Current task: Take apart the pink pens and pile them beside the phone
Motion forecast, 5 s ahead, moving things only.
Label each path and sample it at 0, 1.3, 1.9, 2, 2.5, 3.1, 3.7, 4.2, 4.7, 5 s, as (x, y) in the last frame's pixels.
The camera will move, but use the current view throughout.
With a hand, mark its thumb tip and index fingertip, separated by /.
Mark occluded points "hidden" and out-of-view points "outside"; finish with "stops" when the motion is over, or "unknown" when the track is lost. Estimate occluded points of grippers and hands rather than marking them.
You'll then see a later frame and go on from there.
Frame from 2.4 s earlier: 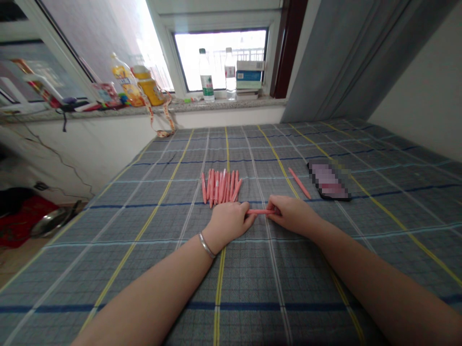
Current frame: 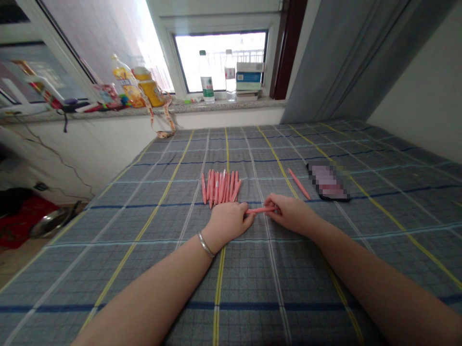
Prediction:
pink pen barrel half: (265, 210) (282, 192) (280, 189) (278, 190) stops
right hand: (269, 212)/(267, 208) (281, 183)/(285, 188) (283, 190)/(281, 190) (283, 191)/(279, 191) (280, 191)/(275, 192) (280, 193)/(275, 187) (271, 212)/(269, 213) (279, 207)/(278, 210) (281, 203)/(282, 205) (277, 200)/(277, 202)

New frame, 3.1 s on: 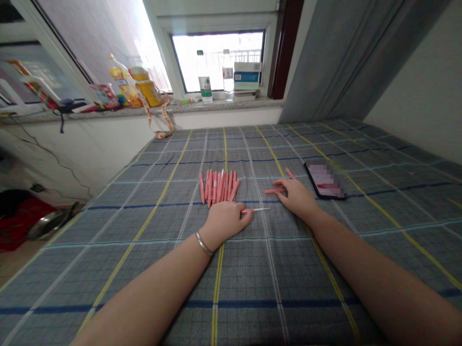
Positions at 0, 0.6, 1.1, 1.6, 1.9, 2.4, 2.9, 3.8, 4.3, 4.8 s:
pink pen body half: (247, 210) (246, 211) (246, 210) (246, 210) (246, 210) (246, 210) (246, 211) (247, 201) (254, 202) (263, 209)
thin white pen refill: (260, 209) (258, 209) (259, 207) (259, 207) (259, 207) (259, 207) (258, 210) (271, 202) stops
left hand: (252, 210)/(239, 217) (251, 210)/(239, 216) (251, 209)/(239, 215) (249, 209)/(238, 216) (249, 210)/(238, 216) (250, 210)/(238, 216) (250, 210)/(239, 216) (241, 208)/(247, 200) (251, 208)/(253, 195) (259, 216)/(258, 204)
right hand: (278, 192)/(273, 186) (268, 211)/(266, 212) (276, 206)/(276, 209) (278, 202)/(279, 204) (274, 199)/(274, 201) (274, 196)/(269, 196) (265, 211)/(263, 212) (284, 202)/(284, 204) (278, 193)/(275, 196) (269, 210)/(271, 211)

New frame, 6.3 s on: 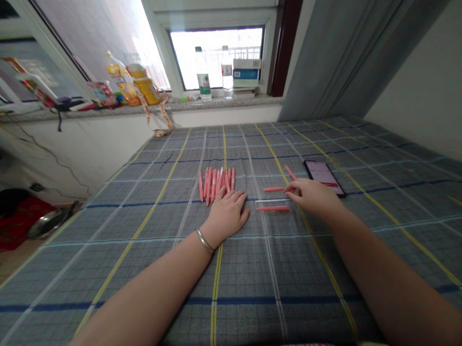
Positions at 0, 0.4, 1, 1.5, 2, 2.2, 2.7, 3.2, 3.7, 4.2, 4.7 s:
pink pen body half: (273, 209) (273, 209) (272, 208) (263, 210) (255, 203) (252, 201) (247, 202) (247, 202) (247, 203) (251, 209) (253, 212)
thin white pen refill: (271, 200) (271, 200) (271, 200) (271, 200) (270, 200) (269, 200) (265, 201) (260, 202) (261, 202) (263, 204) (262, 209)
left hand: (250, 210)/(250, 196) (249, 208)/(248, 194) (255, 219)/(263, 206) (259, 220)/(263, 205) (252, 208)/(251, 206) (249, 207)/(250, 203) (245, 209)/(248, 205) (243, 208)/(246, 206) (247, 206)/(247, 203) (256, 212)/(248, 210) (257, 214)/(250, 213)
right hand: (288, 192)/(288, 195) (288, 194)/(287, 196) (284, 209)/(284, 208) (268, 211)/(274, 213) (280, 201)/(278, 201) (282, 200)/(280, 200) (280, 203)/(279, 205) (272, 204)/(271, 207) (274, 201)/(273, 204) (272, 203)/(269, 204) (264, 212)/(263, 211)

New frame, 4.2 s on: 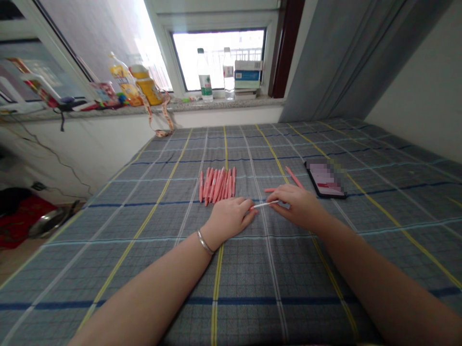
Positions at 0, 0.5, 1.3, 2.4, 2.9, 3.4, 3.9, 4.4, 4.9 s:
right hand: (273, 204)/(270, 205) (265, 213)/(264, 212) (271, 205)/(271, 207) (284, 196)/(281, 197) (276, 202)/(275, 203) (276, 204)/(277, 207) (275, 206)/(275, 207) stops

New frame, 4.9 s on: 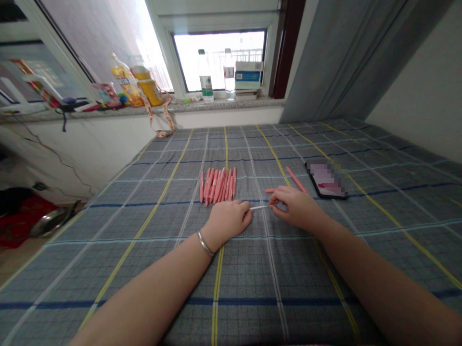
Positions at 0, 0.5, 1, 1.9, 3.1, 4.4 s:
pink pen barrel half: (273, 190) (273, 190) (273, 190) (274, 193) (276, 204) (273, 204)
right hand: (274, 206)/(273, 208) (272, 207)/(270, 209) (266, 212)/(264, 210) (275, 205)/(269, 191) (277, 208)/(273, 207) (272, 209)/(267, 208)

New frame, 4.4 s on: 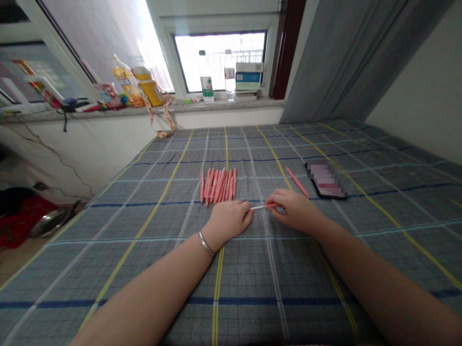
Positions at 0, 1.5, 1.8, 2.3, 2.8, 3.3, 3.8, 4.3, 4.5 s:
pink pen barrel half: (273, 205) (266, 207) stops

